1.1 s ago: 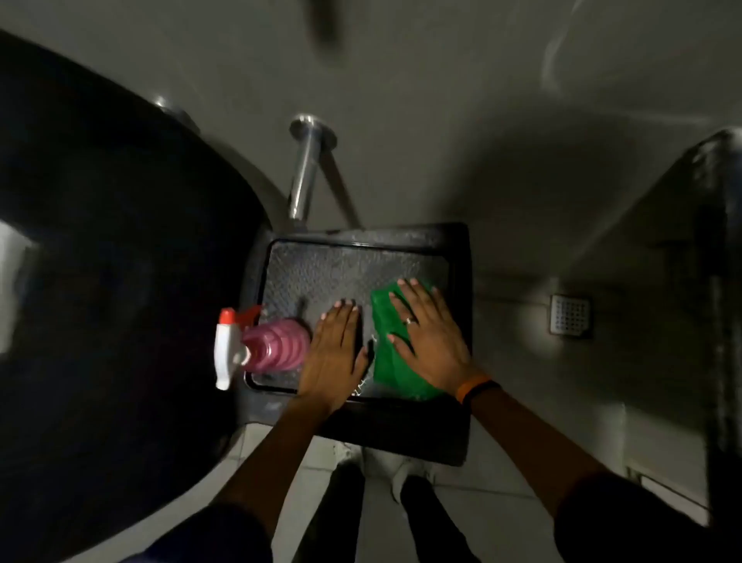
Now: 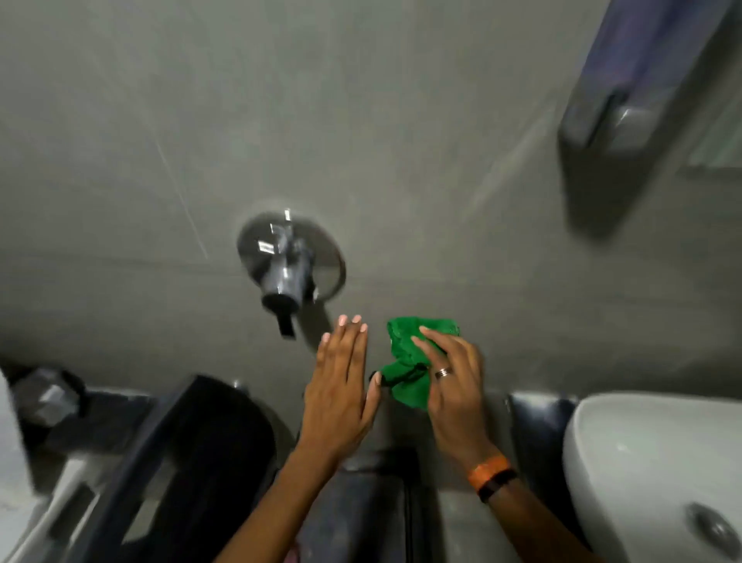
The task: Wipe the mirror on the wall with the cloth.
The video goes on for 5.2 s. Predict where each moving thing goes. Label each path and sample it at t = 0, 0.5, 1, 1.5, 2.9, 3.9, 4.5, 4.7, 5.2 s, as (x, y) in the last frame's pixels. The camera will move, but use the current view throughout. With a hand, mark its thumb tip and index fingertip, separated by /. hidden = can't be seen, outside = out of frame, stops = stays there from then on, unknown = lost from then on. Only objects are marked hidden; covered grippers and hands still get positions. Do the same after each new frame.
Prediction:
green cloth: (420, 358) outside hidden hidden hidden outside outside outside outside
left hand: (379, 359)/(363, 313) outside unknown
right hand: (443, 342)/(426, 324) outside unknown

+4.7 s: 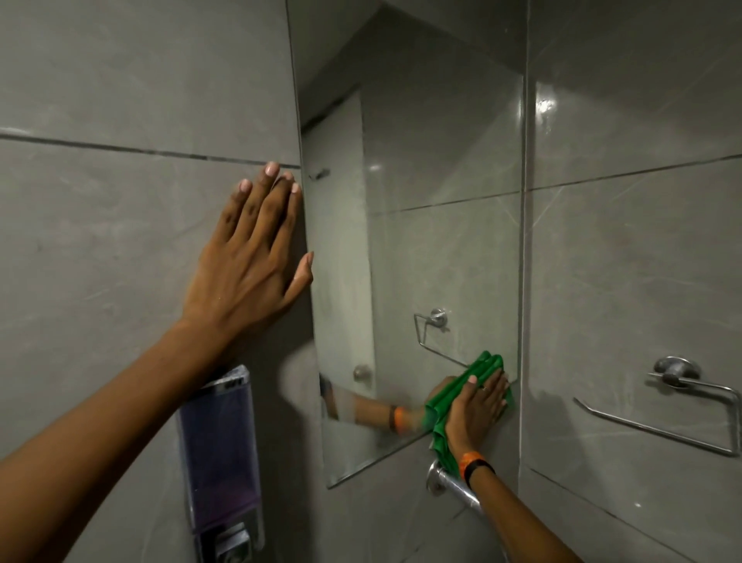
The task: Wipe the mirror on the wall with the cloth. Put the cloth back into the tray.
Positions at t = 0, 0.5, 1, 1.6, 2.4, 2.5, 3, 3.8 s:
green cloth: (467, 406) (401, 439) (366, 438) (357, 272) (329, 79) (328, 57) outside outside
left hand: (311, 248)/(288, 177) (310, 249)/(286, 181) (310, 251)/(290, 186) (292, 234)/(274, 169) (252, 117)/(221, 50) (249, 109)/(222, 42) (32, 19)/outside outside
right hand: (476, 378)/(501, 375) (385, 417)/(425, 391) (346, 401)/(400, 386) (321, 221)/(382, 214) (297, 7)/outside outside outside outside

